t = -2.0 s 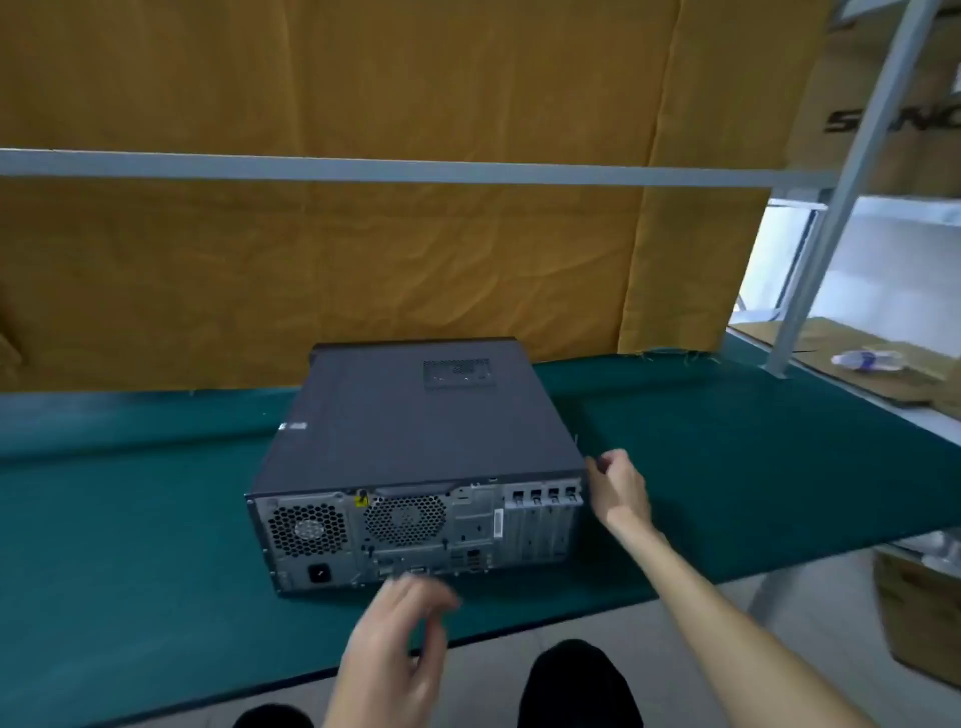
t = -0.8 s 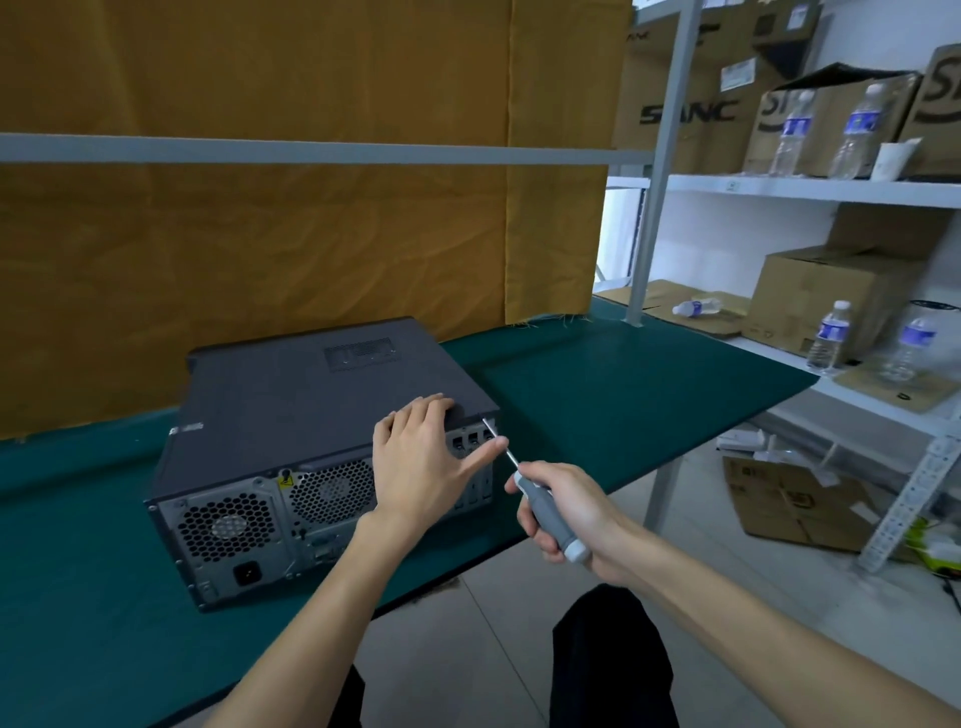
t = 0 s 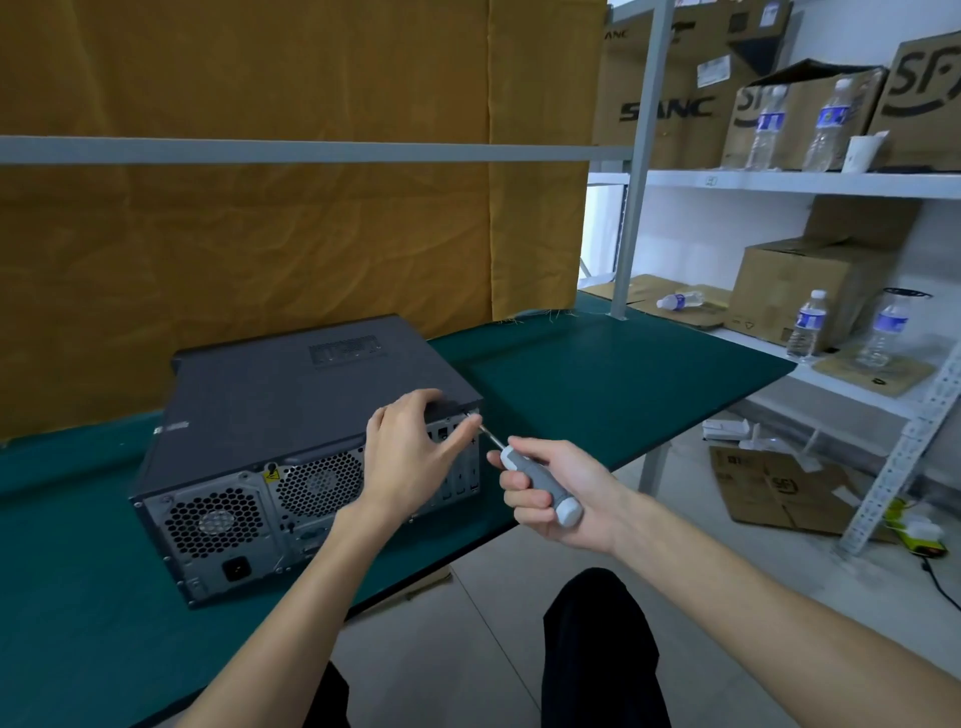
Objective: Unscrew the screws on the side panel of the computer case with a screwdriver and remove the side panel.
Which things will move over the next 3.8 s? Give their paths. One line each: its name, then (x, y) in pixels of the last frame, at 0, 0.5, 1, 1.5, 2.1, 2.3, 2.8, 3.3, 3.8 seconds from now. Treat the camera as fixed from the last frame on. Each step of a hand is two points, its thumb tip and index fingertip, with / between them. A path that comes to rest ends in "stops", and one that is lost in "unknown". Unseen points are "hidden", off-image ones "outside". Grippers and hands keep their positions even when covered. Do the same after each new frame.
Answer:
gray and white screwdriver: (529, 471) (505, 449) (510, 459) (523, 496) (520, 481) (504, 465) (524, 489) (514, 483) (521, 479)
left hand: (473, 414)/(447, 399) (492, 411)/(499, 426) (488, 413)/(500, 426) (487, 418)/(492, 425) (479, 418)/(500, 425) (489, 419)/(494, 431) (485, 418)/(499, 422) (477, 418)/(488, 420) (470, 407)/(492, 411)
right hand: (503, 447)/(492, 467) (490, 448)/(490, 457) (491, 462)/(501, 478) (491, 469)/(491, 479) (491, 453)/(487, 481) (496, 471)/(515, 482) (490, 453)/(486, 467) (491, 453)/(477, 468) (491, 465)/(482, 478)

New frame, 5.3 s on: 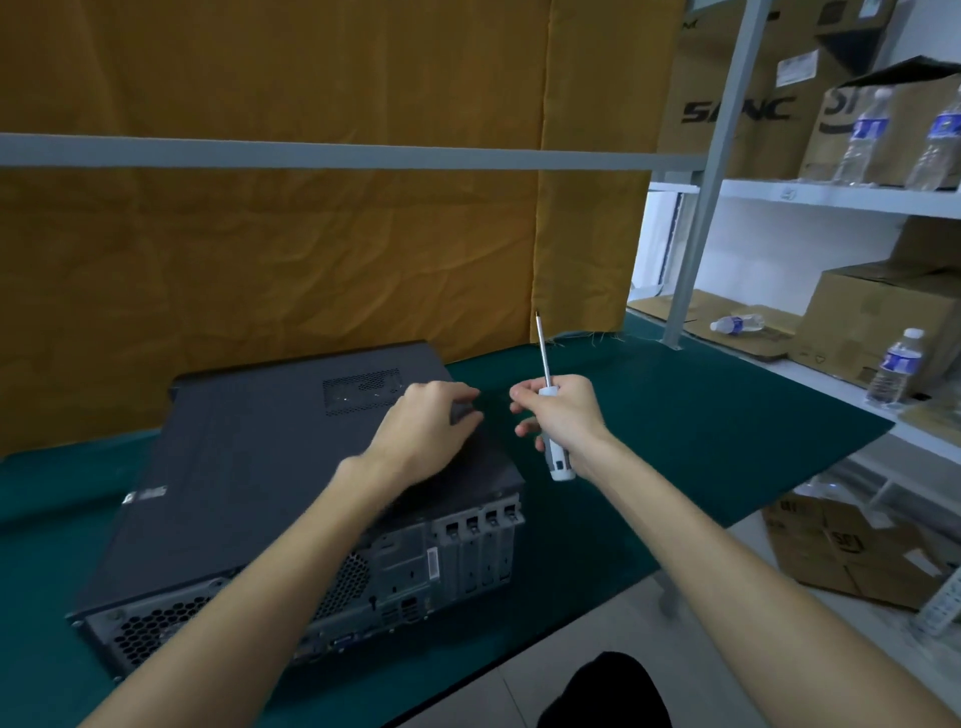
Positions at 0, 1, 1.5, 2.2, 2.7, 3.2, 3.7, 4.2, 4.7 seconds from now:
gray and white screwdriver: (551, 413) (500, 394) (401, 560) outside outside outside outside outside outside
left hand: (478, 409)/(480, 389) (432, 400)/(443, 390) (300, 495)/(308, 474) (243, 620)/(232, 545) (232, 628)/(232, 542) (210, 607)/(212, 557) (259, 595)/(288, 619) (244, 596)/(285, 601) (261, 606)/(285, 607)
right hand: (517, 394)/(515, 399) (483, 386)/(487, 388) (369, 509)/(347, 538) (257, 699)/outside (254, 694)/outside (224, 686)/outside (222, 669)/outside outside outside

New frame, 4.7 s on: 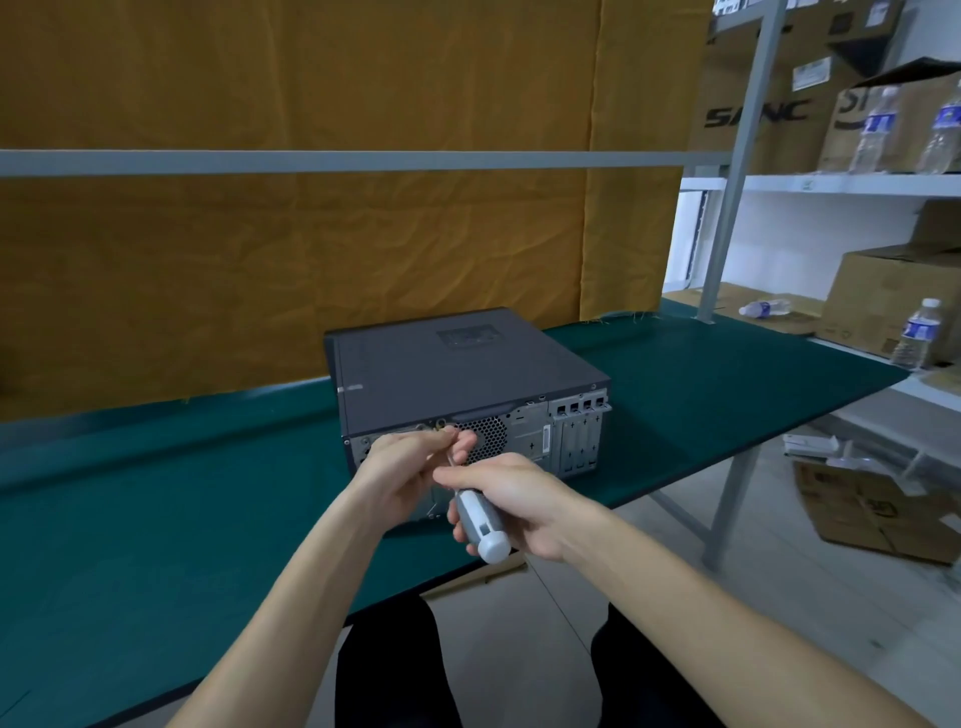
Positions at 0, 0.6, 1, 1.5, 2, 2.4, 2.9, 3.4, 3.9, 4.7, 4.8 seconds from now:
gray and white screwdriver: (476, 515) (473, 511) (471, 522) (476, 513) (468, 519) (476, 507) (484, 501) (488, 511) (478, 519) (487, 478) (491, 476)
left hand: (460, 431)/(470, 437) (454, 438)/(470, 432) (446, 439)/(464, 442) (444, 424)/(460, 433) (439, 418)/(453, 434) (438, 426)/(442, 432) (437, 424)/(441, 432) (438, 424)/(441, 430) (433, 430)/(449, 436) stops
right hand: (434, 474)/(441, 492) (451, 474)/(435, 500) (447, 483)/(428, 505) (444, 486)/(424, 513) (449, 499)/(442, 510) (449, 475)/(423, 520) (458, 475)/(435, 506) (455, 478)/(446, 502) (449, 500)/(453, 492) (477, 487)/(473, 484) (482, 486)/(478, 483)

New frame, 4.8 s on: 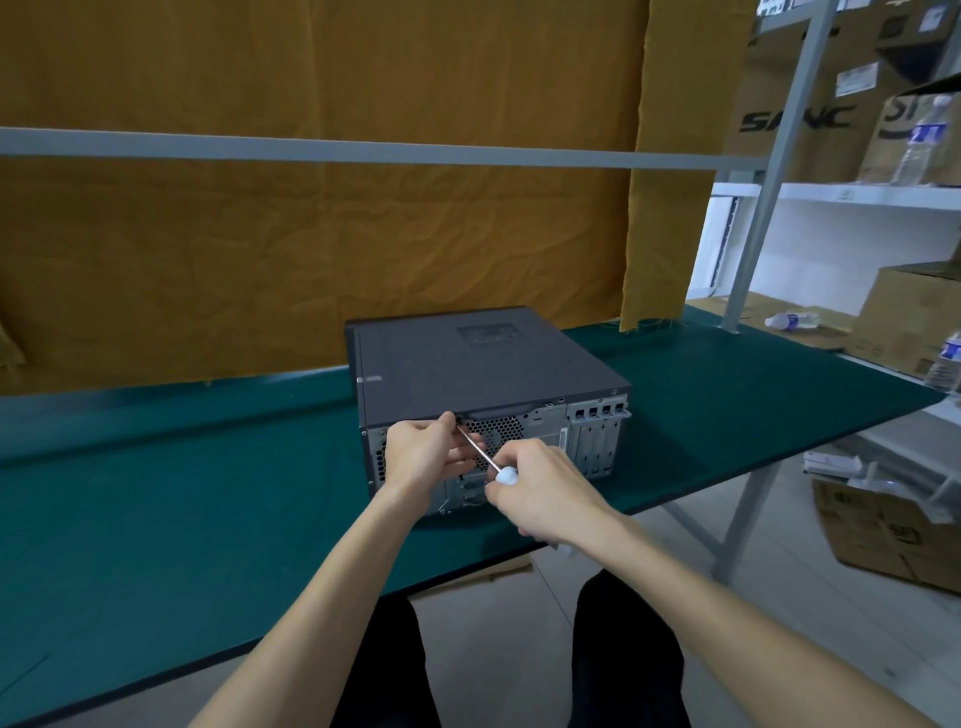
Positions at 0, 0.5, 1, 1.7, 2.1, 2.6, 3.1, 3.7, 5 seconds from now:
gray and white screwdriver: (508, 476) (533, 474) (529, 408) (657, 350) (594, 370) (590, 368) (591, 377) (599, 379) (599, 379)
small panel screw: (455, 423) (467, 415) (482, 405) hidden hidden hidden hidden hidden hidden
left hand: (448, 420)/(466, 435) (443, 425)/(461, 432) (476, 397)/(504, 415) (545, 337)/(547, 335) (536, 332)/(542, 326) (537, 330)/(543, 323) (536, 332)/(542, 325) (516, 396)/(487, 354) (510, 427)/(478, 374)
right hand: (497, 485)/(493, 482) (520, 476)/(521, 484) (488, 404)/(483, 402) (637, 358)/(636, 358) (591, 377)/(589, 381) (594, 376)/(591, 372) (589, 377)/(601, 373) (523, 421)/(510, 362) (522, 419)/(514, 370)

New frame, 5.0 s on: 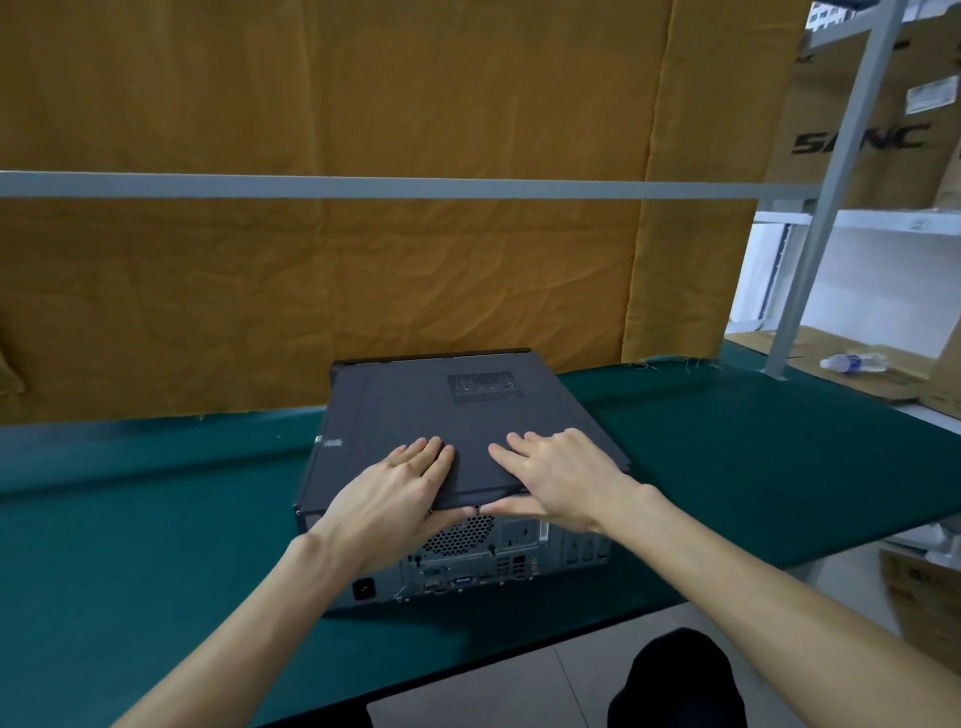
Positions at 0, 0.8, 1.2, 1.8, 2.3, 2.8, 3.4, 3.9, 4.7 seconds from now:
dark gray computer side panel: (447, 422) (450, 422) (448, 422) (446, 421) (442, 432) (465, 382) (489, 253) (616, 311) (737, 426)
left hand: (471, 511)/(448, 438) (467, 497)/(433, 453) (465, 497)/(428, 455) (464, 493)/(427, 457) (458, 515)/(426, 468) (416, 415)/(436, 387) (437, 257)/(451, 274) (543, 312)/(549, 319) (586, 397)/(581, 391)
right hand: (486, 502)/(492, 433) (484, 498)/(490, 433) (485, 501)/(489, 433) (483, 498)/(492, 442) (481, 531)/(502, 467) (495, 420)/(506, 425) (545, 347)/(547, 351) (652, 347)/(654, 341) (736, 445)/(743, 443)

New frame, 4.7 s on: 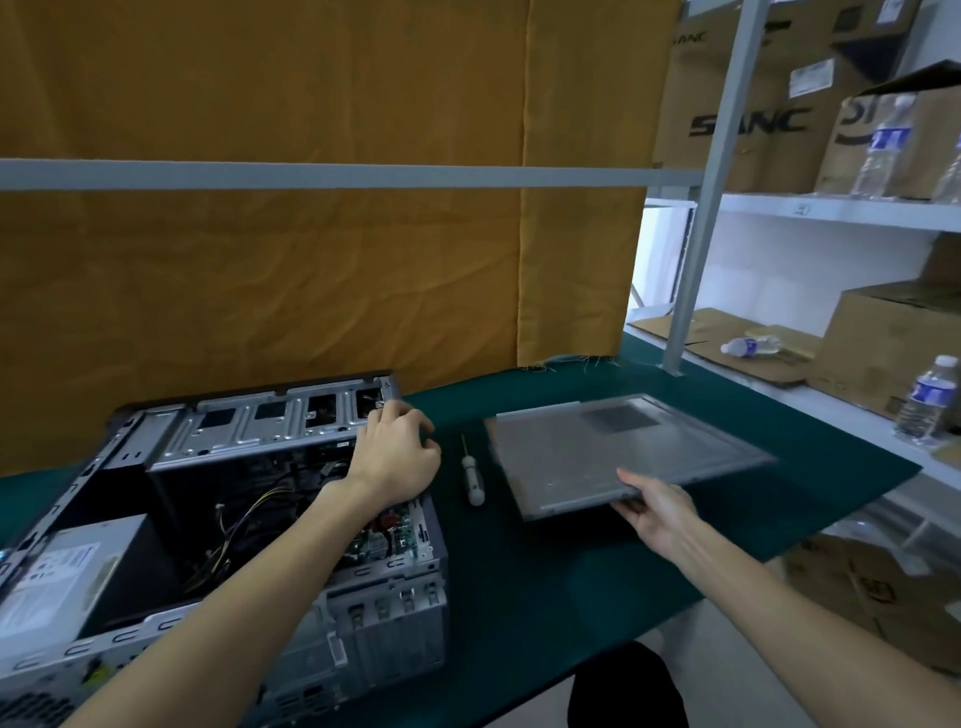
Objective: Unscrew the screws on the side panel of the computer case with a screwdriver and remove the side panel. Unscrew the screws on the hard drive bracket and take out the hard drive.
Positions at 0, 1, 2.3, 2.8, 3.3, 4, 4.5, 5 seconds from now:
gray and white screwdriver: (471, 474) (471, 474) (512, 492) (525, 500) (487, 522) (477, 459) (393, 402) (358, 402)
dark gray computer side panel: (616, 449) (604, 474) (595, 503) (606, 514) (582, 537) (557, 494) stops
left hand: (431, 439)/(430, 427) (429, 426)/(424, 434) (423, 425)/(425, 433) (421, 426)/(427, 435) (421, 429)/(427, 440) (388, 432)/(404, 411) (291, 463)/(331, 404) (293, 415)/(295, 377)
right hand: (611, 475)/(620, 471) (535, 507)/(547, 506) (514, 507)/(519, 508) (523, 507)/(539, 510) (484, 527)/(486, 529) (470, 470)/(472, 486) (393, 435)/(404, 433) (368, 425)/(386, 426)

